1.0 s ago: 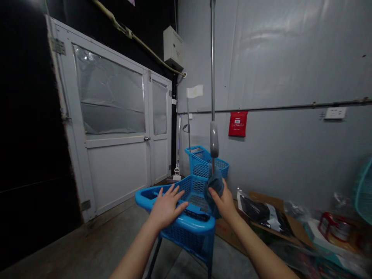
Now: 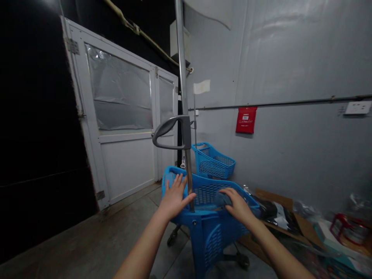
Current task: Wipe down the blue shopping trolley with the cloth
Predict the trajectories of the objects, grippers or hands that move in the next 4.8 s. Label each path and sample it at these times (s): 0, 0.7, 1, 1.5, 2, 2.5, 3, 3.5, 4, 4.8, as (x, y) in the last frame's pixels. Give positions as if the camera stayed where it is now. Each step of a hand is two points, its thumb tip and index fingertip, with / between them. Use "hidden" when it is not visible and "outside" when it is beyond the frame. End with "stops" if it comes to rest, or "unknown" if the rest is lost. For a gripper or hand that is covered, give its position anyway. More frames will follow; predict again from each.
blue shopping trolley: (208, 215) (211, 216) (211, 216) (213, 217) (210, 213) (211, 209) (207, 206) (207, 211) (205, 215) (201, 220)
dark blue-grey cloth: (223, 200) (236, 212) (215, 209) (217, 214) (253, 214) (191, 203) (241, 224) (222, 255) (228, 250) (228, 259)
left hand: (195, 194)/(188, 176) (192, 195)/(183, 176) (194, 196)/(187, 176) (183, 194)/(178, 176) (184, 192)/(179, 175) (177, 185)/(171, 174) (178, 177)/(165, 167) (211, 213)/(204, 197) (208, 212)/(200, 196) (195, 215)/(193, 194)
right hand: (227, 206)/(217, 193) (233, 210)/(232, 210) (214, 207)/(212, 207) (213, 211)/(212, 209) (251, 211)/(249, 212) (187, 207)/(188, 199) (242, 226)/(240, 217) outside/(224, 256) (233, 254)/(229, 246) (235, 265)/(231, 255)

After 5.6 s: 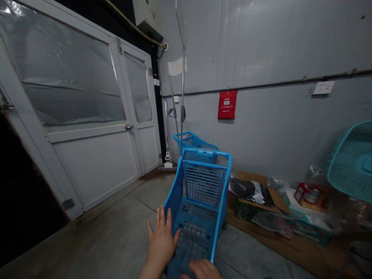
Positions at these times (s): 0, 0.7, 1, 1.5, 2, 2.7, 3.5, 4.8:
blue shopping trolley: (196, 211) (198, 214) (199, 212) (196, 211) (190, 204) (194, 203) (201, 211) (199, 212)
dark blue-grey cloth: (212, 225) (228, 180) (198, 253) (224, 184) (189, 222) (225, 177) (203, 196) (277, 174)
left hand: (175, 229)/(171, 210) (175, 224)/(169, 207) (173, 225)/(167, 207) (171, 232)/(165, 209) (161, 206)/(154, 194) (191, 230)/(183, 213) (182, 204)/(176, 196) (179, 210)/(173, 201)

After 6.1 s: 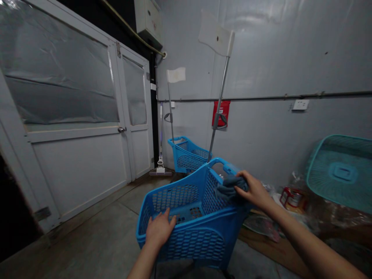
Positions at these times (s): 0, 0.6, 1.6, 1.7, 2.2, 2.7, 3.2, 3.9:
blue shopping trolley: (195, 215) (194, 217) (189, 209) (189, 209) (187, 210) (190, 214) (194, 229) (194, 226)
dark blue-grey cloth: (231, 188) (215, 210) (195, 216) (193, 215) (229, 178) (204, 217) (257, 180) (232, 203)
left hand: (174, 216)/(169, 209) (175, 217)/(170, 210) (179, 218)/(179, 215) (177, 220)/(179, 216) (183, 217)/(182, 222) (190, 231)/(187, 231) (194, 257)/(190, 245) (190, 250)/(188, 245)
right hand: (238, 188)/(236, 178) (215, 217)/(213, 209) (204, 216)/(200, 209) (202, 216)/(198, 209) (225, 177)/(228, 175) (201, 225)/(202, 216) (260, 181)/(261, 180) (232, 200)/(231, 198)

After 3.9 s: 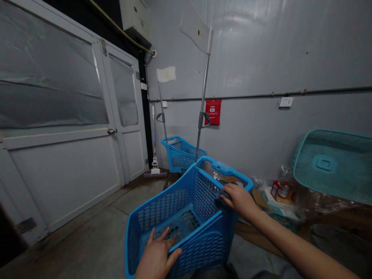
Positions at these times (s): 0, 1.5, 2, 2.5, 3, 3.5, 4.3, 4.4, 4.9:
blue shopping trolley: (186, 225) (184, 217) (185, 223) (185, 223) (188, 227) (187, 224) (190, 217) (190, 216) (187, 209)
dark blue-grey cloth: (223, 199) (217, 198) (205, 184) (213, 194) (248, 193) (254, 203) (242, 194) (235, 181) (220, 200)
left hand: (182, 248)/(181, 243) (206, 224)/(207, 218) (213, 246)/(213, 237) (203, 240)/(205, 236) (197, 230)/(201, 226) (196, 230)/(199, 228) (218, 227)/(220, 215) (213, 225)/(216, 213) (199, 212)/(196, 195)
right hand: (222, 196)/(222, 194) (223, 199)/(212, 184) (206, 184)/(197, 173) (210, 190)/(204, 191) (263, 191)/(239, 177) (254, 196)/(250, 189) (235, 183)/(227, 178) (230, 176)/(224, 172) (223, 214)/(216, 200)

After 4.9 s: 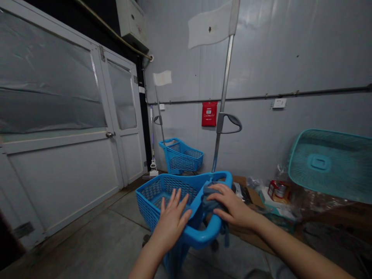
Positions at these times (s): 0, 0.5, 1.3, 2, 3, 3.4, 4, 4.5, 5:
blue shopping trolley: (180, 209) (180, 201) (182, 199) (174, 200) (173, 199) (170, 199) (171, 200) (159, 210) (151, 213)
dark blue-grey cloth: (212, 200) (213, 183) (215, 180) (195, 188) (203, 182) (183, 205) (199, 187) (193, 179) (192, 182)
left hand: (192, 212)/(190, 196) (199, 218)/(193, 195) (184, 204)/(180, 190) (169, 193)/(165, 180) (175, 196)/(169, 180) (168, 193)/(166, 184) (168, 198)/(166, 188) (174, 203)/(171, 191) (173, 214)/(168, 206)
right hand: (214, 213)/(208, 200) (214, 182)/(211, 177) (214, 175)/(214, 173) (202, 191)/(198, 184) (207, 182)/(205, 177) (194, 211)/(186, 204) (198, 199)/(196, 180) (194, 185)/(190, 175) (190, 195)/(182, 199)

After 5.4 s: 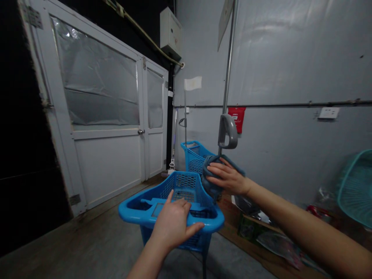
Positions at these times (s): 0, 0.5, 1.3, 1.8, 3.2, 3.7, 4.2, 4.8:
blue shopping trolley: (180, 213) (178, 212) (176, 212) (182, 211) (212, 220) stops
dark blue-grey cloth: (214, 175) (214, 167) (210, 166) (199, 213) (222, 231) (210, 226) (247, 217) (197, 228)
left hand: (204, 224)/(194, 211) (203, 226)/(194, 211) (191, 229)/(188, 212) (170, 206)/(172, 185) (196, 210)/(193, 184) (179, 201)/(176, 181) (177, 198)/(173, 179) (173, 196)/(168, 180)
right hand: (215, 183)/(207, 181) (213, 176)/(206, 176) (214, 160)/(215, 147) (198, 217)/(199, 197) (219, 238)/(219, 215) (209, 225)/(207, 214) (245, 214)/(244, 211) (199, 224)/(197, 213)

